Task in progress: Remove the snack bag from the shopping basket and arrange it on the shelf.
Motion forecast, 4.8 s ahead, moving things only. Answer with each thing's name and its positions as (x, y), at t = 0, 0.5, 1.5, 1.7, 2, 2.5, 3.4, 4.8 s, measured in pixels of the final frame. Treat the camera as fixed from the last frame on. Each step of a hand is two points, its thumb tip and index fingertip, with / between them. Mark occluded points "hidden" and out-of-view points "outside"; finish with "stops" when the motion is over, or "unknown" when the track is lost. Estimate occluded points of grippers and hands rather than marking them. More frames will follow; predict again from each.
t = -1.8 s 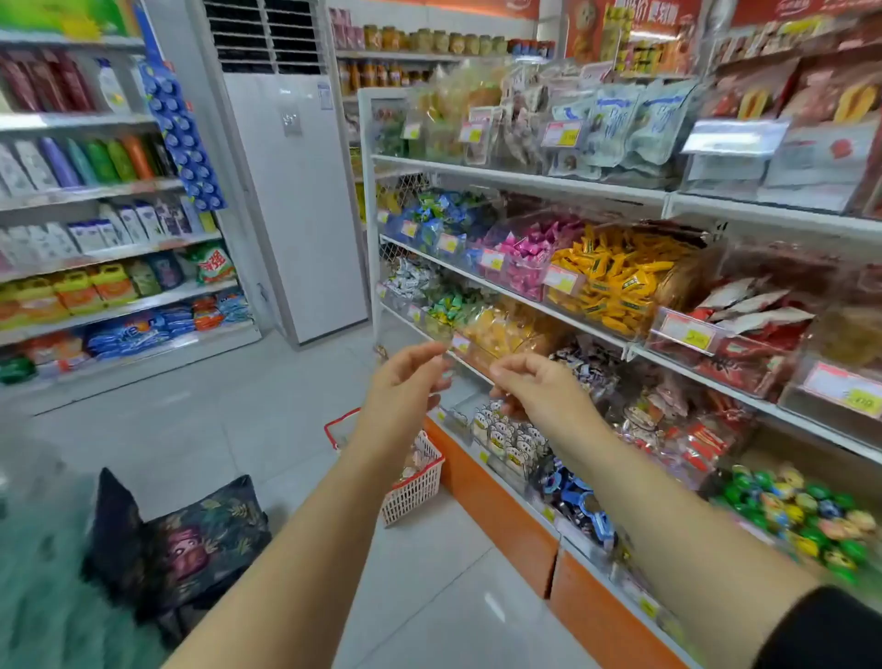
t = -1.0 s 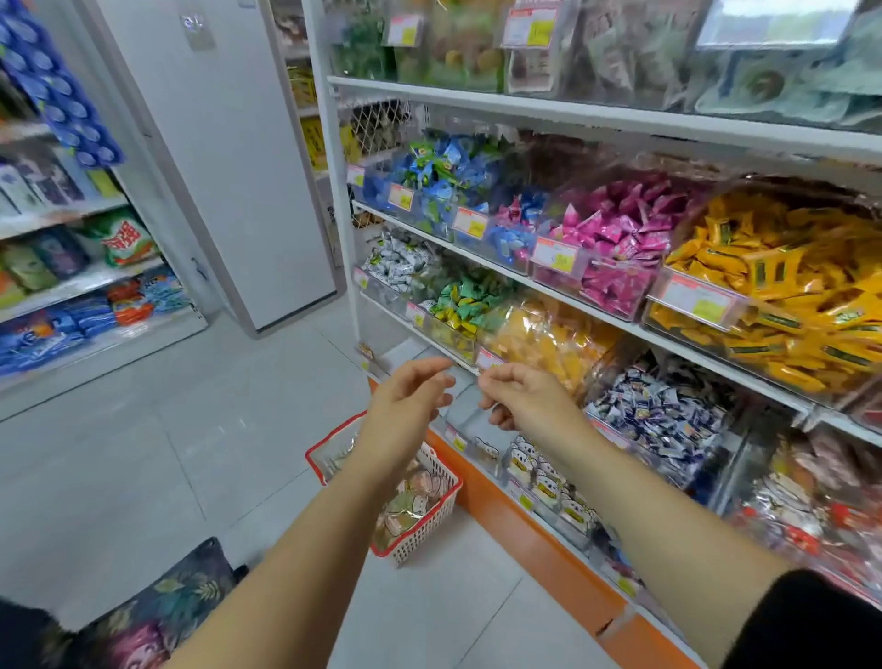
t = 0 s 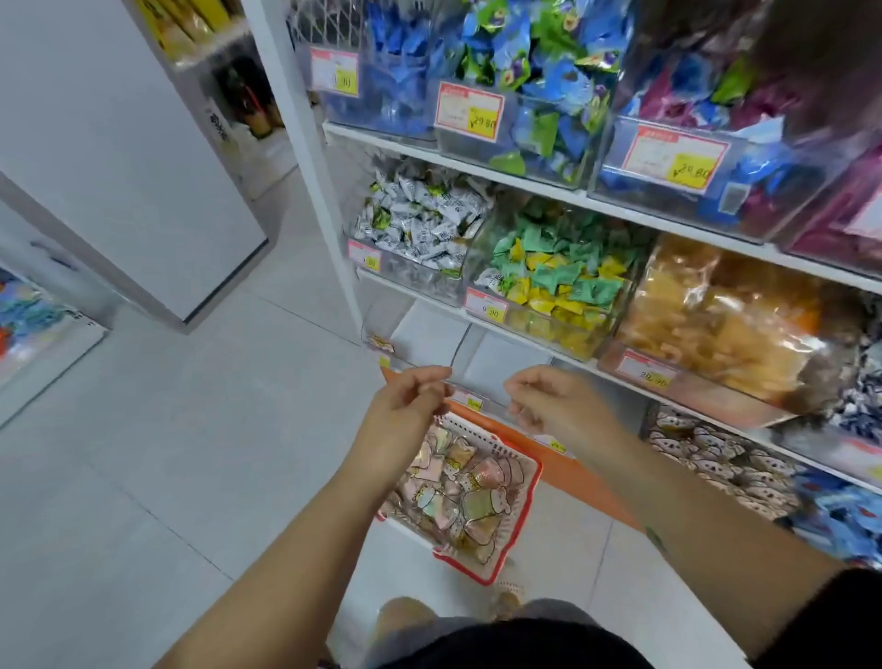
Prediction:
yellow marshmallow bag with cartoon dog: (436, 440) (436, 440) (436, 440) (436, 440) (436, 440) (415, 454) (424, 432) (512, 318)
left hand: (438, 390)/(453, 377) (354, 355)/(371, 353) (398, 433)/(406, 433) (406, 443)/(415, 439) (404, 448)/(411, 440) (394, 455)/(404, 443) (397, 460)/(405, 454) (470, 345)/(476, 321)
right hand: (507, 388)/(504, 393) (425, 372)/(425, 376) (431, 458)/(429, 461) (428, 452)/(428, 455) (426, 455)/(436, 446) (420, 455)/(434, 441) (422, 468)/(422, 464) (511, 318)/(521, 314)

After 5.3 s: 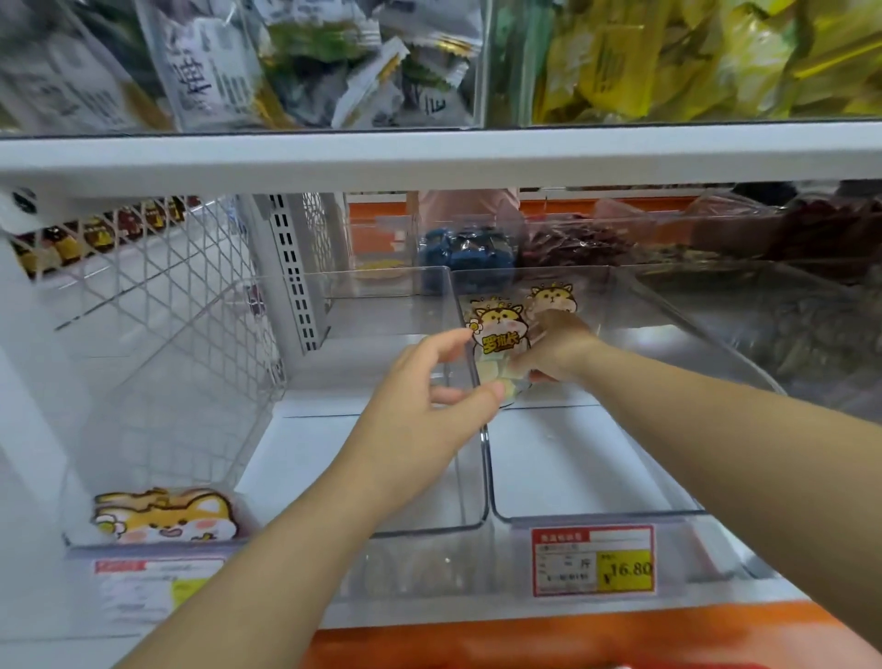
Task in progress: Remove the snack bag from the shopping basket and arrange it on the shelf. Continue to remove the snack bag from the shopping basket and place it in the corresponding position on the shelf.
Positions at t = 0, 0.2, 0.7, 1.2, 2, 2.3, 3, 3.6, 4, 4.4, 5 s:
left hand: (505, 380)/(479, 323) (504, 377)/(479, 326) (503, 380)/(479, 328) (503, 382)/(477, 325) (495, 415)/(492, 363) outside outside outside outside outside unknown
right hand: (509, 374)/(527, 355) (507, 359)/(530, 365) (511, 369)/(514, 352) (526, 387)/(477, 354) (565, 414)/(532, 384) outside outside outside outside outside unknown

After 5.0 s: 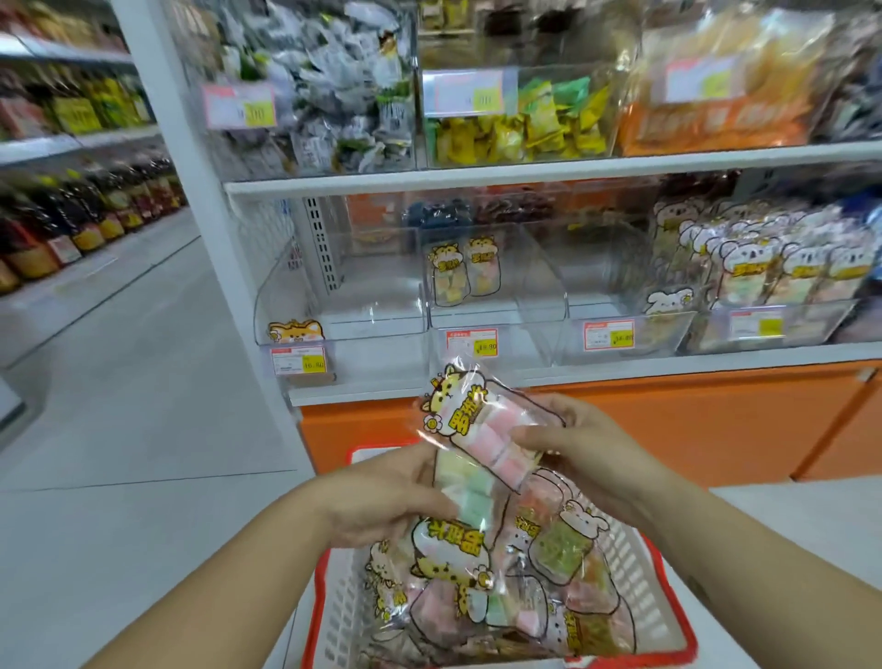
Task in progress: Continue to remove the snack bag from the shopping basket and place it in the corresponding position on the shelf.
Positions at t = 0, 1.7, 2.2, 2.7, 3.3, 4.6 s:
pink marshmallow bag with cartoon dog: (482, 425) (488, 266) (495, 283) stops
green-yellow marshmallow bag with cartoon dog: (459, 517) hidden (455, 290) (449, 280) stops
left hand: (457, 522)/(473, 476) (488, 279)/(481, 253) (469, 271)/(466, 264) (439, 258)/(440, 240) (438, 250)/(455, 230) (439, 240)/(454, 224)
right hand: (507, 442)/(505, 415) (497, 269)/(490, 246) (503, 264)/(495, 259) (487, 267)/(481, 248) (483, 277)/(482, 253) (486, 254)/(491, 241)

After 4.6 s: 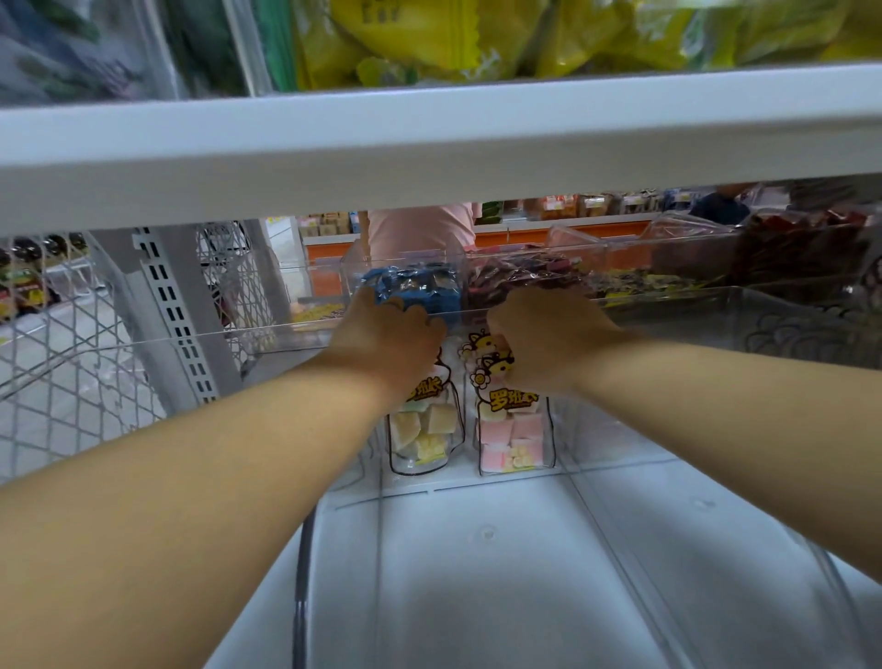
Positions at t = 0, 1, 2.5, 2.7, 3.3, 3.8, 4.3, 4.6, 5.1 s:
left hand: (398, 343)/(428, 310) outside outside outside outside outside unknown
right hand: (496, 369)/(506, 344) outside outside outside outside outside unknown

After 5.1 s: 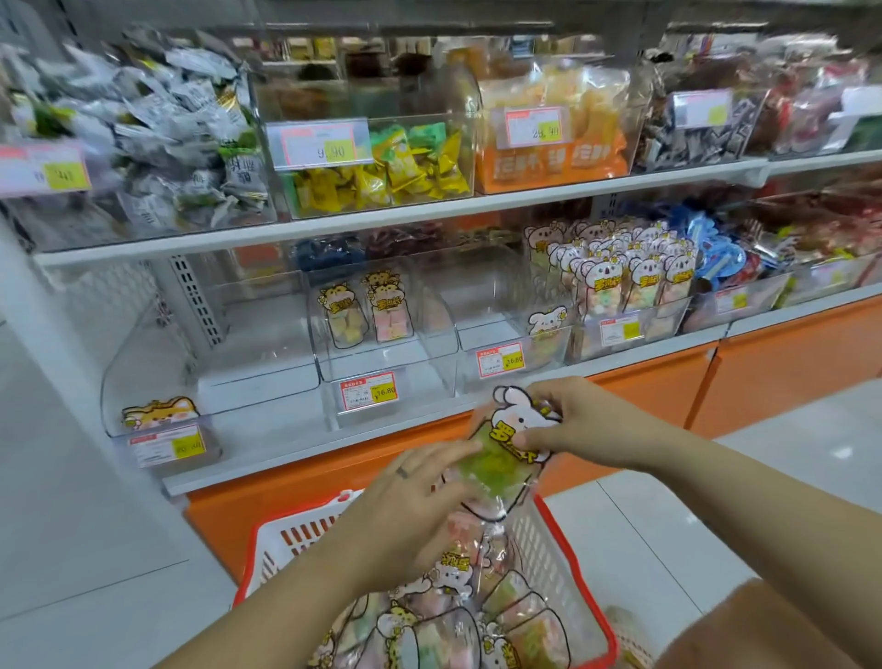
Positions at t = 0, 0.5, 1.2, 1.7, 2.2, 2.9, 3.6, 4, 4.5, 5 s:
green candy bag with white rabbit: (502, 452) (501, 308) (482, 340) (484, 341) (486, 342) (494, 342) stops
orange-green candy bag with white rabbit: (521, 483) (508, 270) hidden hidden hidden hidden hidden hidden hidden hidden
multicolour marshmallow bag with cartoon dog: (434, 643) (434, 643) (434, 643) (434, 643) (434, 643) (434, 643) (434, 643) (431, 575) (284, 559) (250, 559)
left hand: (457, 527)/(482, 496) (498, 340)/(487, 305) (469, 332)/(467, 294) (474, 337)/(475, 315) (476, 340)/(477, 317) (437, 553)/(437, 526) outside/(424, 618) (427, 589)/(395, 561) (289, 554)/(271, 549) (252, 572)/(249, 557)
right hand: (514, 443)/(511, 431) (509, 326)/(505, 296) (497, 348)/(488, 338) (494, 344)/(480, 326) (497, 344)/(482, 320) (498, 540)/(485, 522) (461, 657)/(468, 623) (463, 566)/(473, 579) (387, 564)/(385, 566) (337, 600)/(333, 548)

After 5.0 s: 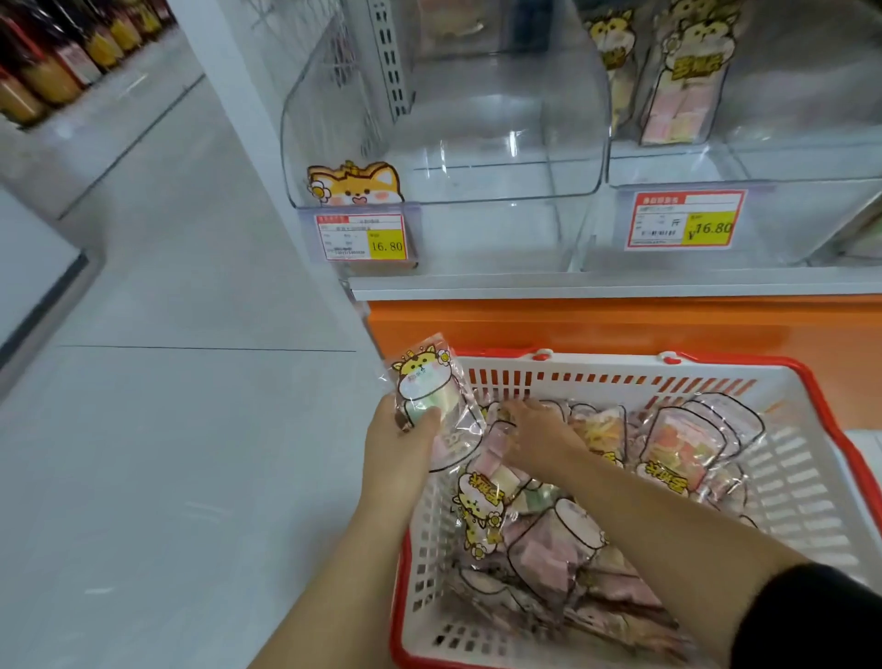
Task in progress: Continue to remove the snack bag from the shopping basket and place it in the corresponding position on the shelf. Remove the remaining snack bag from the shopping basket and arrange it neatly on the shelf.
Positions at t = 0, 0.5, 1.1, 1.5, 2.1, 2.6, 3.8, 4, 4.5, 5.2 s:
multicolour marshmallow bag with cartoon dog: (436, 401) (429, 470) (671, 483) outside outside outside (614, 95) (615, 95) (615, 95) (622, 77)
pink-yellow marshmallow bag with cartoon dog: (493, 476) (537, 456) (779, 454) outside outside outside (724, 1) stops
left hand: (433, 411)/(429, 392) (427, 471)/(427, 446) (664, 406)/(645, 415) outside/(723, 321) (767, 334)/(757, 184) (639, 65)/outside (617, 103)/(619, 33) (617, 102)/(620, 28) (617, 99)/(618, 30) (613, 102)/(616, 37)
right hand: (504, 457)/(503, 400) (544, 436)/(540, 404) (726, 476)/(777, 453) outside/(849, 400) (830, 335)/(818, 241) (758, 50)/outside (614, 137)/(634, 119) (602, 118)/(621, 129) (616, 102)/(632, 113) (638, 94)/(656, 117)

